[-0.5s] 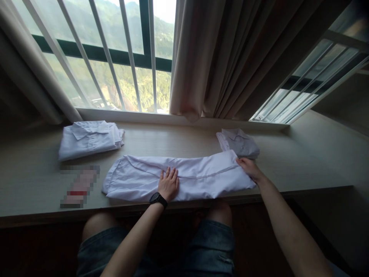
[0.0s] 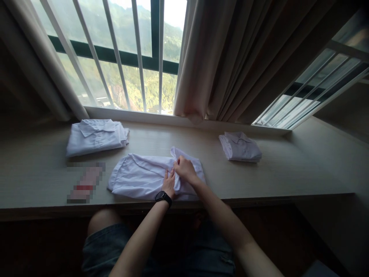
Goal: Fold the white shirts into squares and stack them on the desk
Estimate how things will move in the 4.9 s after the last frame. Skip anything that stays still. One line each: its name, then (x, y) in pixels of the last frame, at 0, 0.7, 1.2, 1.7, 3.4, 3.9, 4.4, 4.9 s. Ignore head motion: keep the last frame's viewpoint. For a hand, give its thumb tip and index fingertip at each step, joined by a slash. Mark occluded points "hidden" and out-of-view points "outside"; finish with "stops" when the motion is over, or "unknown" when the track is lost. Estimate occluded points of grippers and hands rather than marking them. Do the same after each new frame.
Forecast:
white collared shirt: (157, 176) (161, 179) (161, 180) (161, 180) (162, 180) (186, 177) stops
left hand: (183, 180)/(183, 171) (153, 191)/(153, 188) (136, 193)/(133, 198) (124, 189)/(107, 182) (120, 177)/(120, 169) (203, 186)/(201, 183) (188, 187)/(190, 180) (180, 185)/(179, 176)
right hand: (177, 162)/(179, 163) (172, 180)/(171, 173) (169, 186)/(167, 178) (163, 191)/(163, 180) (165, 189)/(167, 176) unknown

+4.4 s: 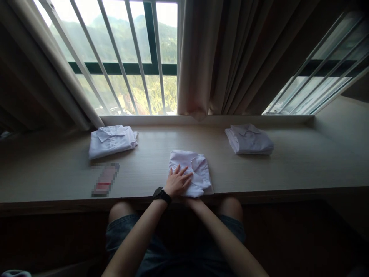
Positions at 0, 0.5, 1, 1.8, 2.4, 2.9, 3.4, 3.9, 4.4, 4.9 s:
left hand: (191, 181)/(194, 175) (185, 179)/(184, 171) (186, 155)/(186, 148) (176, 169)/(170, 169) (188, 168)/(187, 159) (175, 160)/(173, 158) (177, 162)/(176, 161) (179, 160)/(177, 160) (175, 161)/(174, 163) (178, 161)/(177, 158)

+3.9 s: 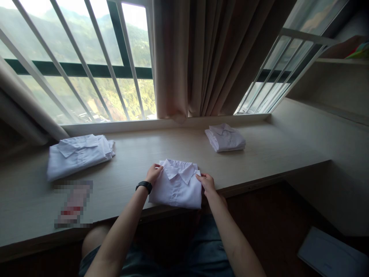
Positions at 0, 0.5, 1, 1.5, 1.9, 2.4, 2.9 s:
white collared shirt: (176, 184) (176, 184) (176, 183) (175, 183) (177, 183) (177, 184) (183, 189)
left hand: (163, 167)/(161, 168) (160, 169)/(159, 171) (163, 169)/(161, 165) (163, 167)/(162, 164) (172, 177)/(174, 168) (157, 176)/(152, 172) (169, 192)/(172, 186)
right hand: (197, 175)/(200, 175) (196, 175)/(198, 175) (195, 175)/(198, 174) (196, 173)/(198, 172) (184, 180)/(186, 170) (201, 191)/(208, 187) (203, 200)/(196, 195)

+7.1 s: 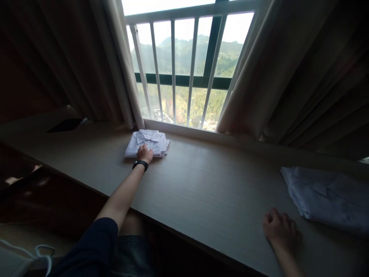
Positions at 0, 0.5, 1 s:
white collared shirt: (146, 143) (149, 143) (158, 101)
left hand: (154, 150)/(154, 147) (161, 141)/(157, 142) (138, 61)/(132, 70)

